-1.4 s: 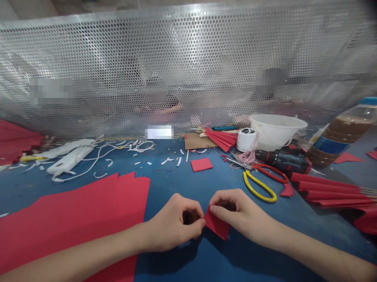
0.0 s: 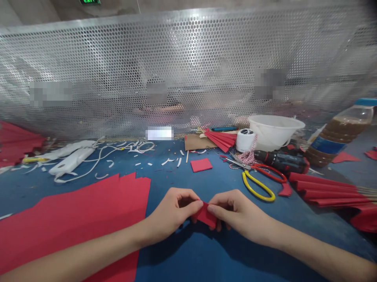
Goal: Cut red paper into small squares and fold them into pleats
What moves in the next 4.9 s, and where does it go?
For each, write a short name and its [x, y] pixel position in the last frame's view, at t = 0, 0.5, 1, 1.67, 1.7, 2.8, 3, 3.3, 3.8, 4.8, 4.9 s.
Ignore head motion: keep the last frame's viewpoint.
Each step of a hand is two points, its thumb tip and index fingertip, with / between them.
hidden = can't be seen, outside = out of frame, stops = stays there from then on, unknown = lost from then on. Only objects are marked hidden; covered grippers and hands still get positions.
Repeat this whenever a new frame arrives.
red paper square: [206, 215] [205, 206] [205, 210] [206, 206] [206, 206] [205, 205] [204, 197] [205, 198] [204, 204] [203, 208] [205, 209]
left hand: [204, 202]/[203, 212] [201, 199]/[202, 206] [202, 200]/[204, 208] [203, 199]/[203, 207] [203, 199]/[203, 204] [204, 201]/[204, 215] [203, 200]/[202, 209] [203, 200]/[204, 210] [204, 202]/[202, 213] [210, 205]/[199, 216] [211, 205]/[200, 218]
right hand: [207, 208]/[209, 225] [210, 201]/[206, 191] [207, 202]/[206, 207] [206, 212]/[205, 198] [206, 211]/[204, 196] [209, 201]/[207, 189] [209, 202]/[208, 201] [208, 203]/[210, 208] [206, 206]/[208, 208] [258, 203]/[244, 197] [277, 201]/[258, 190]

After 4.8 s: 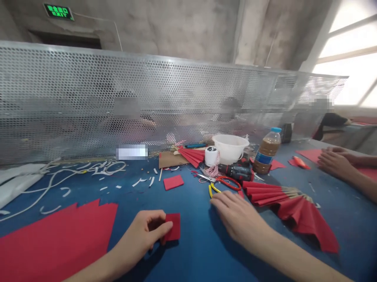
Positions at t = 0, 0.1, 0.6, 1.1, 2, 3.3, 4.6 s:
red paper square: [172, 226] [174, 227] [174, 227] [174, 229] [178, 235] [182, 230] [179, 242]
left hand: [178, 222]/[168, 236] [178, 222]/[169, 237] [176, 222]/[169, 237] [175, 223]/[169, 237] [177, 229]/[177, 243] [178, 230]/[175, 239] [168, 242]/[186, 231]
right hand: [219, 213]/[209, 209] [234, 208]/[220, 201] [241, 193]/[232, 193] unknown

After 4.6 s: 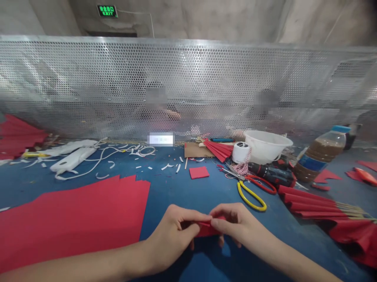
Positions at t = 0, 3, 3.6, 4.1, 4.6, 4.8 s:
red paper square: [206, 228] [196, 194] [192, 189] stops
creased red paper piece: [320, 187] [300, 177] [199, 198] [201, 203] [212, 196] [211, 197]
left hand: [196, 226]/[213, 220] [191, 188]/[192, 193] [196, 198]/[197, 202] [199, 203]/[196, 214] [200, 207]/[195, 218] [201, 213]/[197, 222]
right hand: [211, 221]/[207, 224] [283, 175]/[282, 174] [210, 190]/[205, 186] [202, 200]/[201, 205] [214, 191]/[212, 201] [214, 192]/[210, 200]

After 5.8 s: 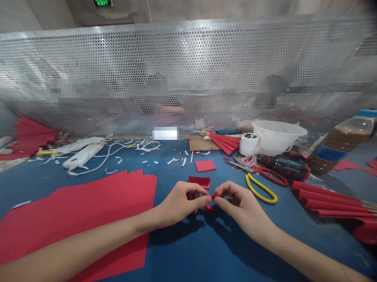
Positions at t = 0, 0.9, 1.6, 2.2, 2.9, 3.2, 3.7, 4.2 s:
creased red paper piece: [214, 197] [210, 203] [210, 203] [214, 201] [212, 201] [214, 197] stops
left hand: [212, 199]/[210, 202] [212, 199]/[207, 211] [212, 193]/[205, 210] [211, 200]/[206, 220] [210, 195]/[210, 194] [214, 201]/[214, 196] [212, 203]/[219, 202] [208, 193]/[214, 193]
right hand: [213, 197]/[216, 199] [211, 201]/[209, 209] [217, 206]/[216, 211] [209, 207]/[221, 206] [213, 204]/[215, 209] [213, 202]/[214, 208] [213, 195]/[213, 209] [216, 196]/[216, 205]

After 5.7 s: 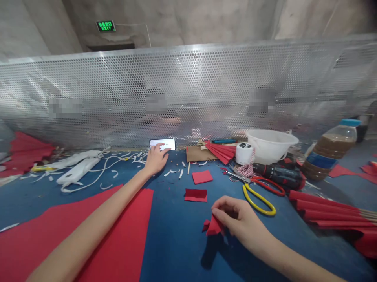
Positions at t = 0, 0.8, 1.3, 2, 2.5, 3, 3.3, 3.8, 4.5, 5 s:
creased red paper piece: [216, 225] [211, 218] [210, 215] [209, 212] [208, 211] [208, 208] [208, 208] [204, 210] [209, 212] [210, 217]
left hand: [168, 154]/[171, 150] [190, 169]/[192, 170] [204, 211]/[207, 218] [204, 209]/[208, 210] [202, 214]/[208, 209] [201, 204]/[207, 203] [201, 206]/[207, 203] [199, 203]/[202, 205] [202, 209]/[203, 207] [208, 213]/[207, 214]
right hand: [209, 209]/[212, 218] [213, 209]/[215, 212] [215, 204]/[212, 210] [214, 204]/[216, 214] [214, 207]/[213, 208] [215, 206]/[214, 209] [215, 205]/[217, 203] [226, 218]/[217, 211] [214, 213]/[211, 211] [212, 221]/[207, 215]

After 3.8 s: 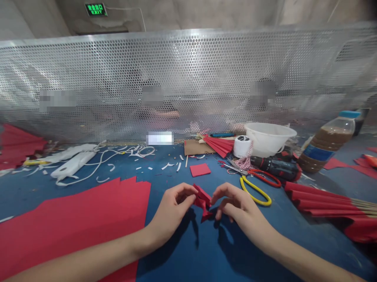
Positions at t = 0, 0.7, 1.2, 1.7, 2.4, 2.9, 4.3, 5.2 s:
creased red paper piece: [201, 201] [206, 202] [207, 207] [207, 205] [205, 202] [207, 204] stops
left hand: [197, 194]/[199, 196] [199, 199]/[200, 198] [205, 203]/[204, 205] [204, 202]/[203, 203] [205, 205]/[205, 204] [204, 204]/[206, 204] [206, 207]/[205, 223] [206, 202]/[204, 219]
right hand: [223, 208]/[214, 201] [211, 204]/[208, 202] [209, 210]/[204, 205] [208, 204]/[208, 209] [210, 203]/[211, 209] [210, 202]/[209, 206] [210, 205]/[211, 198] [210, 211]/[206, 206]

